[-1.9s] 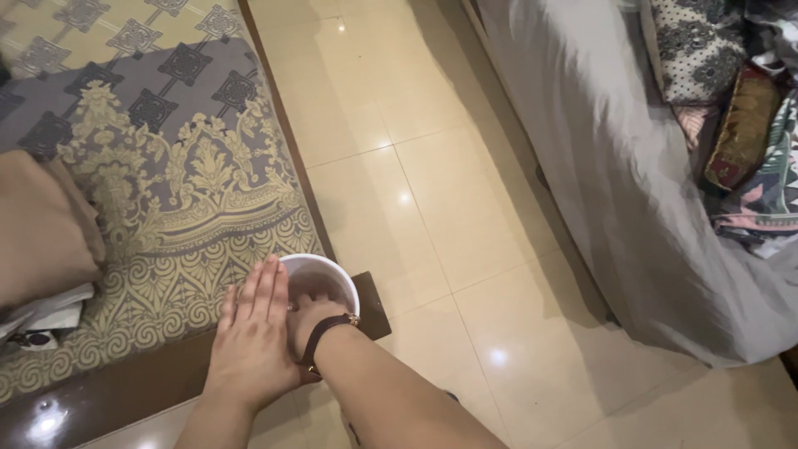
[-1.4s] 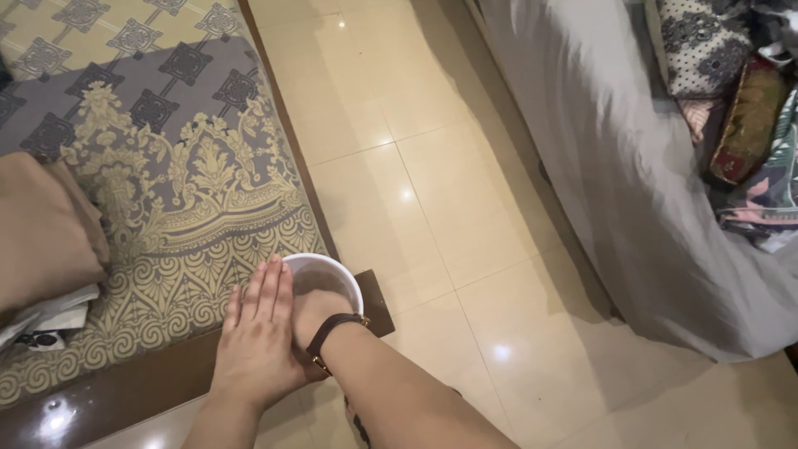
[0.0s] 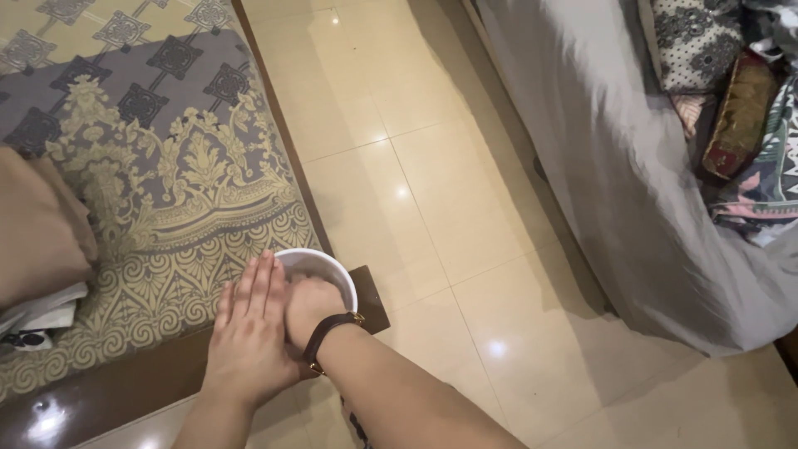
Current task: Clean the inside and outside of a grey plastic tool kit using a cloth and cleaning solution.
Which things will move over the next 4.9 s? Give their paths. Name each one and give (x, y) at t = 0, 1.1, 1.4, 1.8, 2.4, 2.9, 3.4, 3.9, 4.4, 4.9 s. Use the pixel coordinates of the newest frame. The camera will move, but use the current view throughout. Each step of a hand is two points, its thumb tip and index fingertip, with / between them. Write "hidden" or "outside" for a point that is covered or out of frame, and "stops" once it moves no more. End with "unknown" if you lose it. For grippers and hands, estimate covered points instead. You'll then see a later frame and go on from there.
orange and white striped cloth: hidden hidden hidden hidden hidden hidden hidden (409, 151) outside hidden
left hand: (325, 369)/(275, 256) (325, 361)/(272, 247) (320, 361)/(267, 250) (283, 355)/(238, 239) (263, 370)/(190, 237) (122, 321)/(39, 236) (107, 236)/outside (364, 144)/outside unknown
right hand: (281, 309)/(284, 293) (289, 339)/(292, 327) (283, 298)/(288, 305) (237, 301)/(252, 304) (224, 305)/(230, 303) (172, 294)/(163, 262) (146, 240)/(135, 211) (434, 162)/(432, 128) outside unknown

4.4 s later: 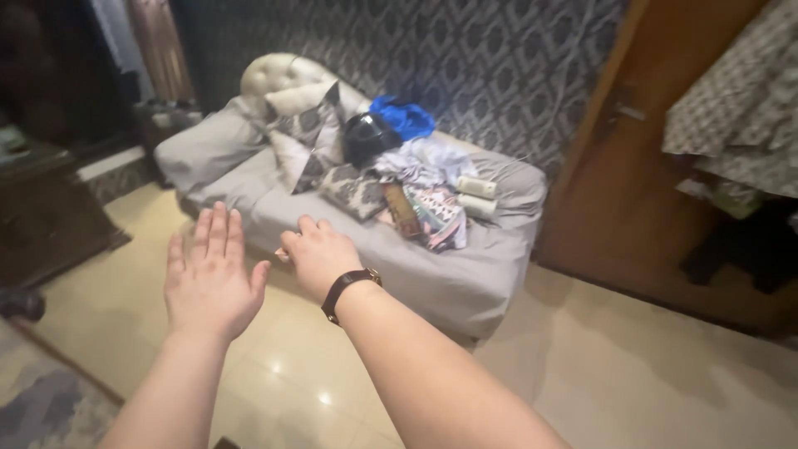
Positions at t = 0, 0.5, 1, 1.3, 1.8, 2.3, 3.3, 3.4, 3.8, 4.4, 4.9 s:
orange and white striped cloth: (282, 256) (455, 221) (612, 229) (680, 212) outside outside outside outside outside outside outside
left hand: (262, 263)/(230, 210) (434, 226)/(422, 169) (583, 238)/(578, 184) (651, 225)/(656, 168) outside outside outside outside outside outside unknown
right hand: (283, 257)/(291, 251) (456, 224)/(462, 218) (615, 234)/(618, 227) (681, 215)/(687, 212) outside outside outside outside outside outside unknown

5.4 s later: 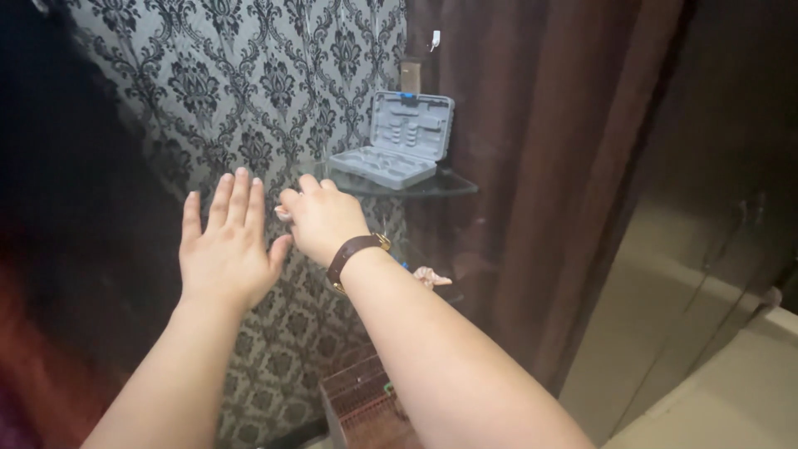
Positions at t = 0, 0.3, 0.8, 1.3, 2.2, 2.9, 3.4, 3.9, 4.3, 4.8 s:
orange and white striped cloth: (283, 213) (328, 182) (345, 150) (352, 137) (398, 108) (416, 98) (422, 96) (423, 90) (430, 78) (425, 92)
grey plastic tool case: (399, 146) (399, 146) (399, 146) (399, 146) (399, 146) (399, 146) (399, 146) (398, 125) (401, 130) (405, 134)
left hand: (285, 238)/(253, 180) (329, 194)/(305, 145) (340, 160)/(327, 119) (349, 147)/(342, 111) (393, 110)/(387, 80) (410, 90)/(410, 87) (417, 87)/(419, 66) (420, 90)/(416, 83) (425, 83)/(420, 81) (424, 99)/(431, 81)
right hand: (286, 218)/(292, 210) (328, 183)/(334, 179) (344, 149)/(352, 151) (345, 126)/(356, 131) (398, 86)/(409, 98) (429, 79)/(435, 80) (423, 88)/(431, 82) (429, 82)/(438, 84) (436, 72)/(445, 73) (425, 98)/(424, 92)

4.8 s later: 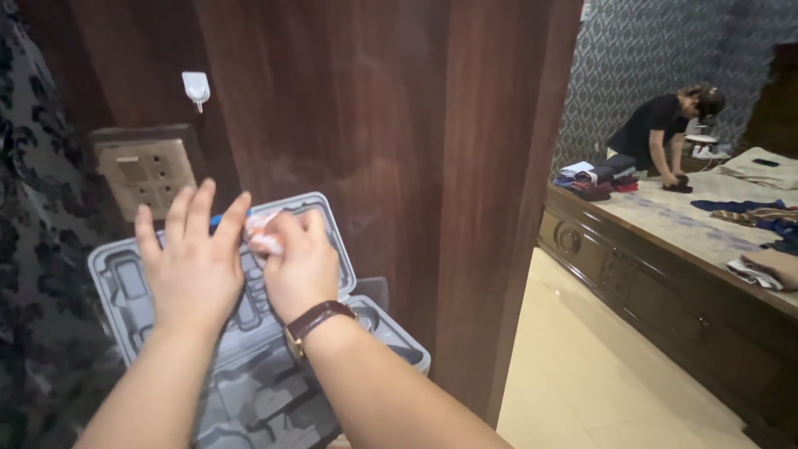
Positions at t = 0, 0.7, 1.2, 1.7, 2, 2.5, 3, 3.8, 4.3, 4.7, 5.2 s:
orange and white striped cloth: (264, 232) (281, 222) (285, 222) (248, 231) (271, 232) (259, 244) (225, 254) (142, 281) (156, 296) (155, 302) (154, 310)
grey plastic tool case: (249, 343) (246, 345) (244, 338) (245, 341) (242, 348) (247, 349) (248, 356) (253, 350) (260, 359) (255, 353) (263, 352)
left hand: (235, 241)/(241, 198) (261, 279)/(207, 209) (262, 289)/(212, 214) (245, 276)/(196, 212) (257, 316)/(173, 238) (231, 310)/(150, 249) (229, 329)/(118, 258) (166, 307)/(84, 254) (191, 320)/(97, 263) (182, 333)/(94, 264) (186, 333)/(110, 278)
right hand: (271, 243)/(267, 234) (262, 259)/(270, 214) (260, 242)/(265, 224) (228, 265)/(223, 243) (263, 254)/(271, 224) (219, 298)/(216, 243) (208, 294)/(202, 257) (132, 335)/(142, 321) (142, 326)/(163, 319) (155, 333)/(141, 308) (164, 336)/(163, 317)

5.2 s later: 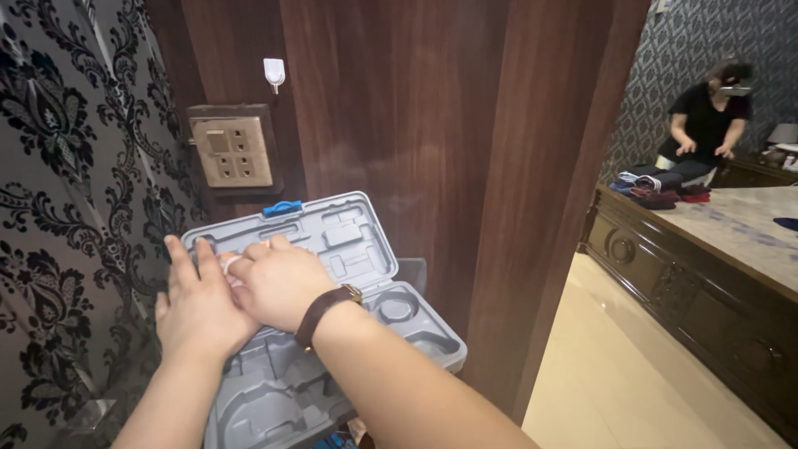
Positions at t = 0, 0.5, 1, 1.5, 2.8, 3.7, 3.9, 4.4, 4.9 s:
orange and white striped cloth: (231, 268) (293, 223) (233, 236) (188, 239) (195, 227) (195, 220) (197, 222) (201, 228) (205, 235)
grey plastic tool case: (309, 319) (309, 319) (308, 309) (306, 307) (311, 310) (306, 306) stops
left hand: (252, 292)/(197, 239) (286, 306)/(182, 240) (270, 296)/(165, 229) (255, 280)/(151, 228) (255, 287)/(158, 233) (251, 285)/(153, 229) (247, 286)/(149, 229) (247, 287)/(151, 230) (250, 297)/(150, 232)
right hand: (238, 291)/(237, 275) (297, 226)/(299, 221) (236, 249)/(247, 231) (202, 267)/(197, 255) (193, 251)/(199, 248) (190, 246)/(198, 241) (197, 268)/(211, 271) (193, 251)/(197, 245) (228, 240)/(216, 232)

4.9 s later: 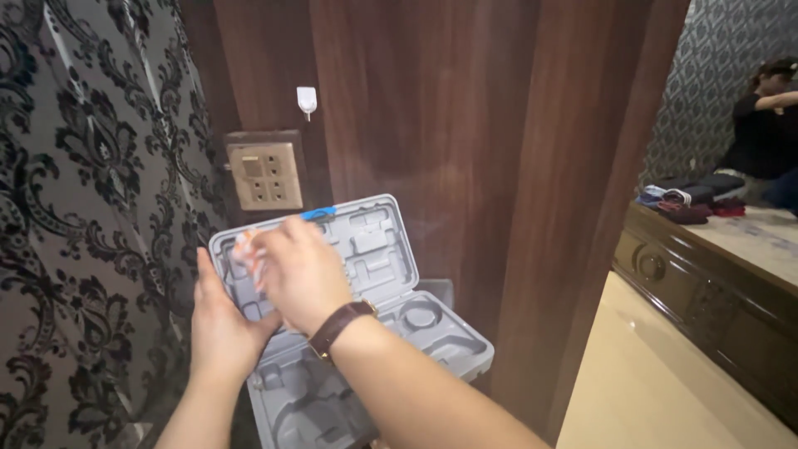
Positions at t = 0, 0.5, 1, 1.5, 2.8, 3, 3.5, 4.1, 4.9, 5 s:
orange and white striped cloth: (248, 253) (236, 240) (221, 249) (284, 254) (349, 227) (389, 214) (392, 215) (364, 217) (378, 209) (378, 209)
grey plastic tool case: (334, 321) (333, 317) (329, 318) (330, 322) (328, 315) (330, 319) (330, 317) (315, 319) (324, 305) (323, 304)
left hand: (284, 313)/(194, 249) (278, 297)/(196, 242) (278, 297)/(202, 239) (285, 317)/(197, 248) (331, 276)/(286, 206) (373, 286)/(313, 222) (374, 292)/(329, 223) (373, 318)/(323, 233) (379, 309)/(325, 222) (377, 307)/(319, 221)
right hand: (269, 258)/(258, 250) (233, 261)/(229, 237) (239, 276)/(230, 244) (275, 260)/(304, 239) (361, 233)/(347, 220) (395, 218)/(391, 202) (354, 235)/(375, 208) (364, 233)/(365, 214) (355, 225)/(357, 210) (357, 219)/(363, 208)

